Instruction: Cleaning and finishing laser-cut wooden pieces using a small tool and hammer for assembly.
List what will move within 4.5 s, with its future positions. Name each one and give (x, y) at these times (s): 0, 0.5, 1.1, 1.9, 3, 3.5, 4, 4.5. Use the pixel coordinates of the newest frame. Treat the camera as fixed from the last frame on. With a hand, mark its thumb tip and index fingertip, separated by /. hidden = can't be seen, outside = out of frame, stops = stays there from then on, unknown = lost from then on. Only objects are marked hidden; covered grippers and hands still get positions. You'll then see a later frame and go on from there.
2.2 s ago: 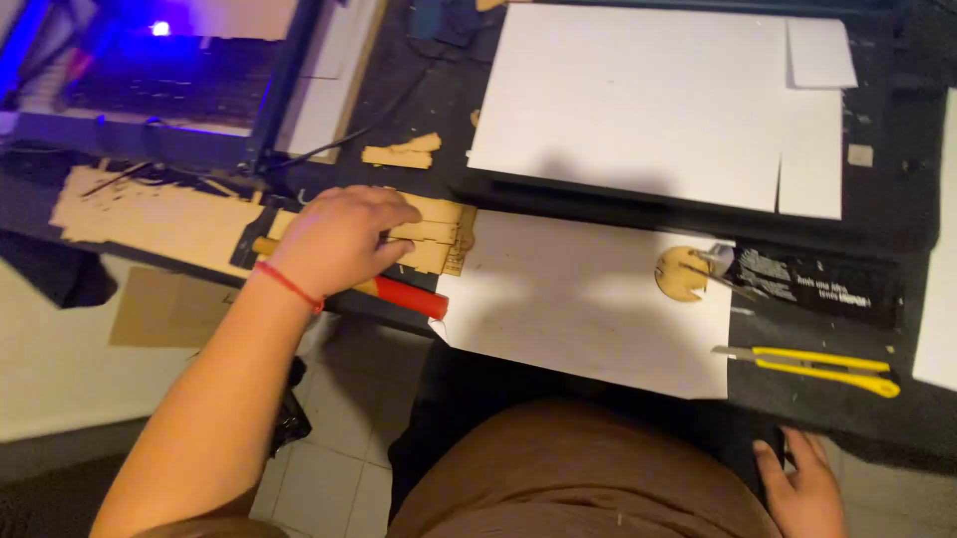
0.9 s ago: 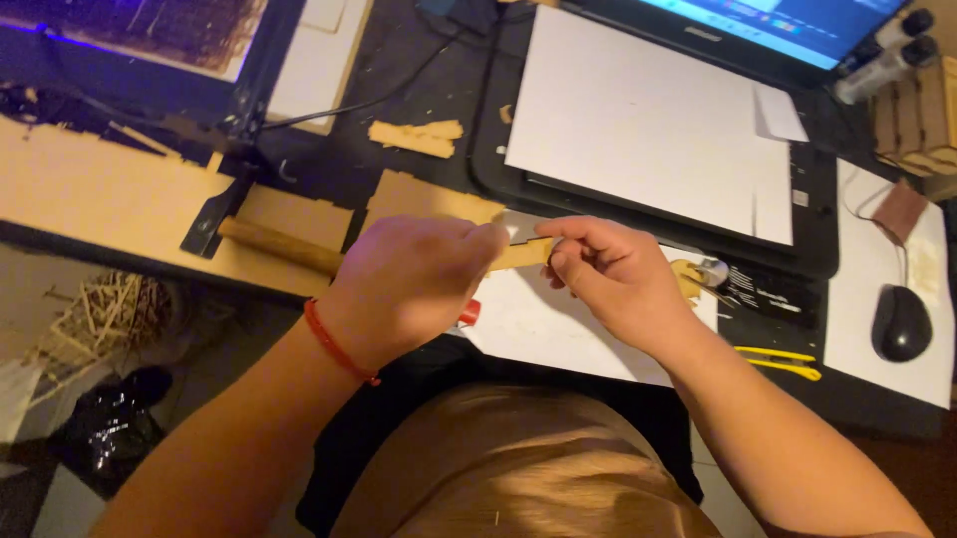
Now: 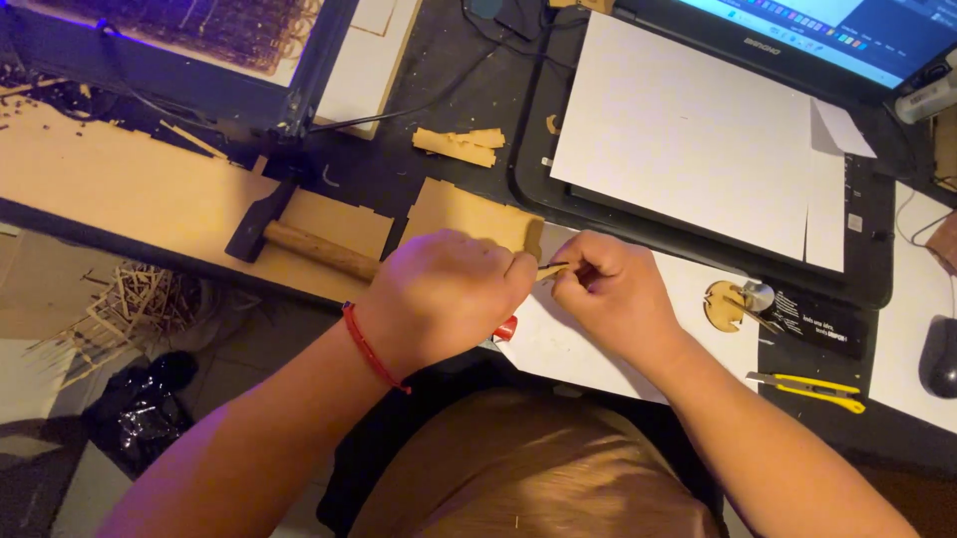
narrow wooden strip with ring end: (540, 273) (527, 257) (379, 301) (358, 418) (639, 320) (612, 402) (604, 405) (620, 387)
left hand: (485, 265)/(493, 293) (519, 242)/(509, 243) (382, 313)/(380, 286) (370, 439)/(364, 404) (579, 320)/(600, 294) (574, 381)/(591, 351) (538, 371)/(574, 344) (575, 360)/(580, 341)
right hand: (562, 276)/(557, 271) (588, 259)/(578, 255) (554, 275)/(547, 276) (330, 228)/(293, 151) (696, 343)/(692, 326) (631, 436)/(595, 388) (626, 441)/(586, 397) (635, 419)/(588, 372)

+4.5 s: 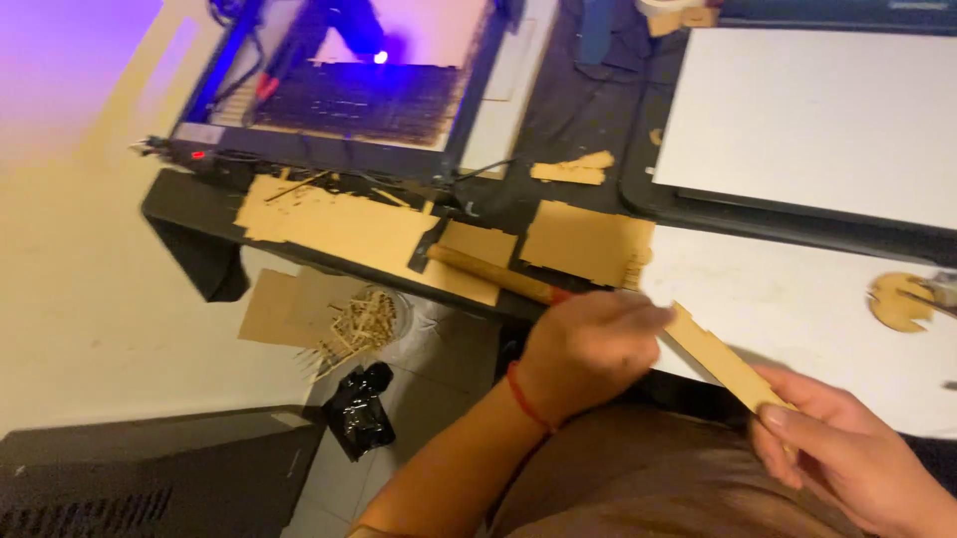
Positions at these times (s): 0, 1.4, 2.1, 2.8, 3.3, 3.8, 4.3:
narrow wooden strip with ring end: (728, 368) (733, 359) (498, 417) (422, 473) (369, 476) (373, 486) (392, 491)
yellow utility knife: hidden outside (565, 529) (421, 380) (306, 492) (391, 481) (364, 436)
left hand: (656, 326)/(666, 314) (722, 315)/(734, 309) (452, 372)/(505, 362) (377, 424)/(428, 409) (342, 426)/(368, 431) (330, 442)/(379, 443) (371, 431)/(395, 447)
right hand: (762, 411)/(709, 365) outside (593, 515)/(591, 484) (467, 361)/(464, 336) (385, 446)/(362, 447) (457, 466)/(456, 455) (430, 389)/(404, 397)

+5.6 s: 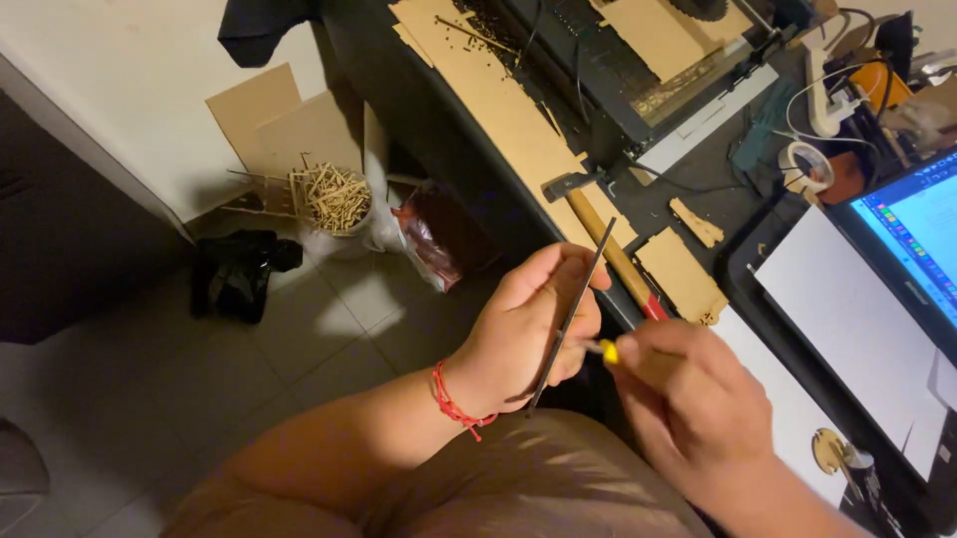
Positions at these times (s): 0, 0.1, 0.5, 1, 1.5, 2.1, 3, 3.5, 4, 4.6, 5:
narrow wooden strip with ring end: (571, 317) (567, 309) (561, 304) (592, 317) (617, 305) (617, 334) (953, 478) (910, 450) stops
narrow wooden strip with ring end: hidden hidden hidden hidden hidden hidden hidden hidden hidden (673, 277) (721, 327)
yellow utility knife: (610, 351) (587, 387) (588, 392) (688, 337) (724, 336) (726, 372) outside hidden hidden (708, 304) (789, 372)
plain rectangular wooden panel with tabs: (679, 275) (679, 275) (679, 275) (679, 275) (679, 275) (679, 275) (679, 275) (679, 275) (675, 273) (694, 186) (687, 243)
left hand: (583, 257)/(600, 288) (574, 254)/(593, 281) (563, 251)/(586, 269) (587, 311)/(588, 287) (570, 336)/(559, 321) (569, 329)/(568, 315) (616, 375)/(628, 357) (661, 284)/(676, 258) (642, 280)/(691, 255) (662, 226)/(706, 157) (659, 260)/(711, 223)
right hand: (622, 369)/(625, 349) (618, 430)/(596, 398) (588, 409)/(593, 386) (623, 312)/(624, 319) (681, 306)/(693, 310) (678, 343)/(664, 332) outside unknown

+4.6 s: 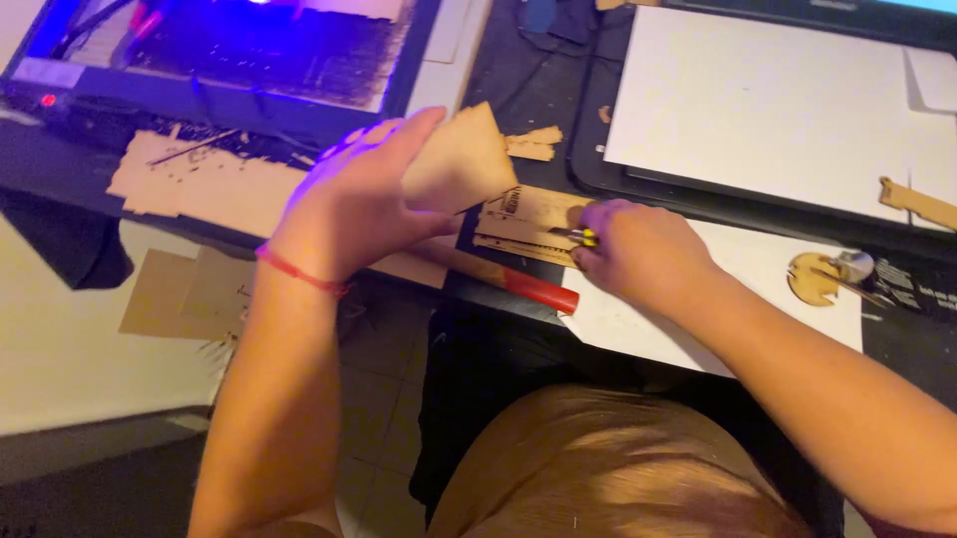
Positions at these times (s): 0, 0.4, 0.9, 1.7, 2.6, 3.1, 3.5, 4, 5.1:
narrow wooden strip with ring end: (535, 236) (607, 260) (582, 285) (352, 419) (329, 461) (317, 465) (305, 467) (327, 468) (339, 466)
yellow utility knife: (588, 238) (702, 266) (704, 297) (418, 396) (396, 426) (385, 475) (388, 483) (401, 374) (387, 463)
plain rectangular wooden panel with tabs: (453, 164) (517, 199) (532, 227) stops
left hand: (453, 231)/(444, 123) (505, 235)/(523, 163) (506, 284)/(523, 208) (309, 385)/(342, 401) (283, 422)/(324, 447) (275, 438)/(313, 452) (259, 443)/(303, 452) (287, 431)/(314, 458) (300, 431)/(333, 454)
right hand: (579, 255)/(576, 231) (673, 290)/(680, 258) (664, 326)/(666, 285) (414, 412)/(396, 392) (411, 429)/(378, 423) (410, 494)/(379, 461) (418, 480)/(376, 474) (416, 377)/(394, 363) (403, 479)/(380, 464)

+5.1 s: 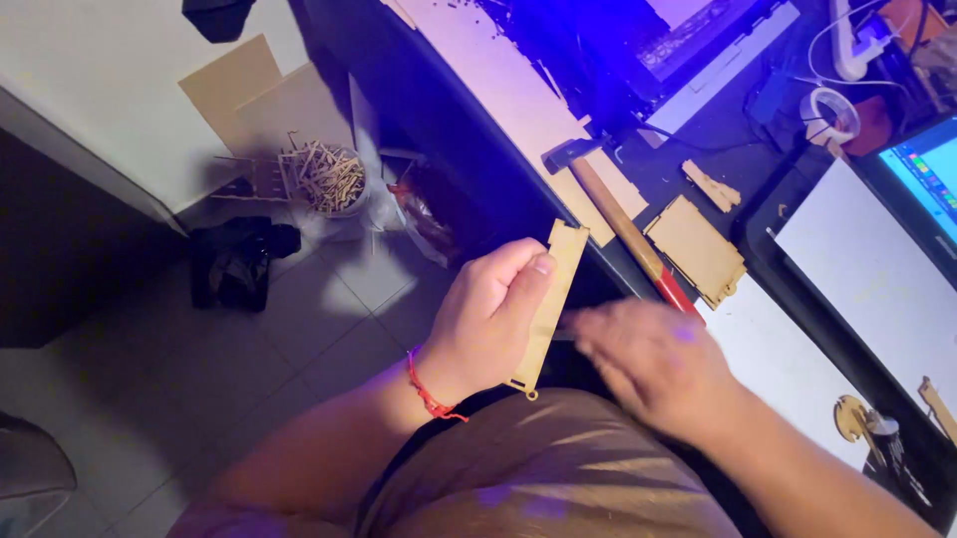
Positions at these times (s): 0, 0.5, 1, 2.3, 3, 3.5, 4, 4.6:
narrow wooden strip with ring end: (549, 306) (533, 307) (539, 321) (628, 284) (644, 288) (597, 304) (610, 319) (697, 301)
yellow utility knife: (573, 332) (622, 233) (629, 261) (731, 315) (730, 328) (655, 385) (687, 323) (742, 412)
left hand: (540, 256)/(541, 295) (527, 261)/(522, 296) (539, 284)/(537, 307) (537, 281)/(544, 279) (549, 285)/(531, 310) (549, 245)/(573, 264) (586, 251)/(580, 276) (685, 235)/(665, 287)
right hand: (581, 352)/(564, 329) (623, 250)/(616, 226) (588, 268)/(579, 248) (683, 296)/(691, 286) (685, 311)/(695, 290) (604, 381)/(615, 357) (643, 326)/(633, 250) (685, 398)/(691, 385)

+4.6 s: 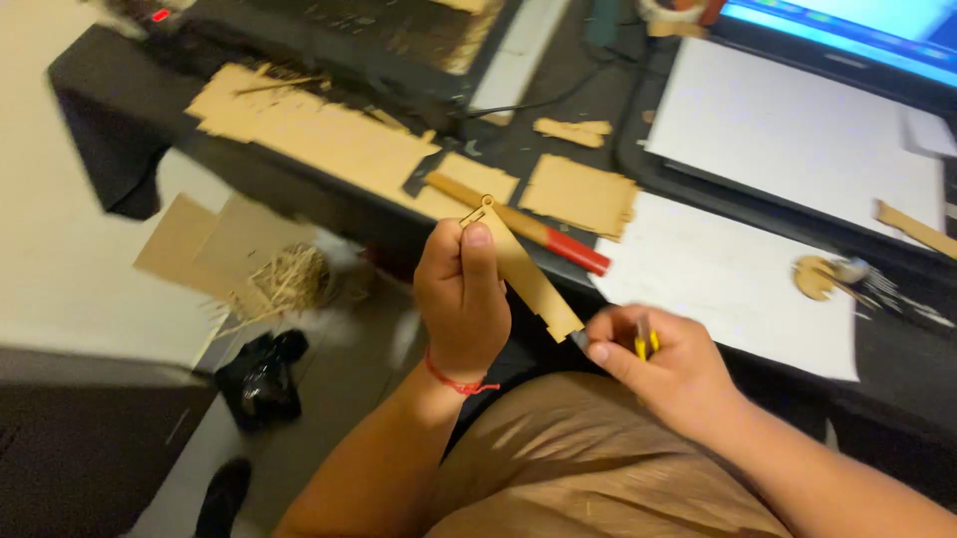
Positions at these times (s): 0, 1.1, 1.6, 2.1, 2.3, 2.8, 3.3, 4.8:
narrow wooden strip with ring end: (523, 272) outside (917, 230) stops
yellow utility knife: (646, 342) outside outside (944, 313) (926, 307) (935, 350) (797, 391) (694, 417)
plain rectangular wooden panel with tabs: (576, 196) (576, 196) (573, 193) (603, 163) (608, 154) (669, 167) (639, 375) (638, 484)
left hand: (468, 227)/(485, 275) (574, 222)/(562, 222) (546, 222)/(579, 168) (583, 202)/(600, 147) (573, 154)/(642, 167) (599, 169)/(717, 152) (608, 319)/(634, 342) (631, 420)/(609, 435)
right hand: (589, 353)/(593, 337) outside unknown

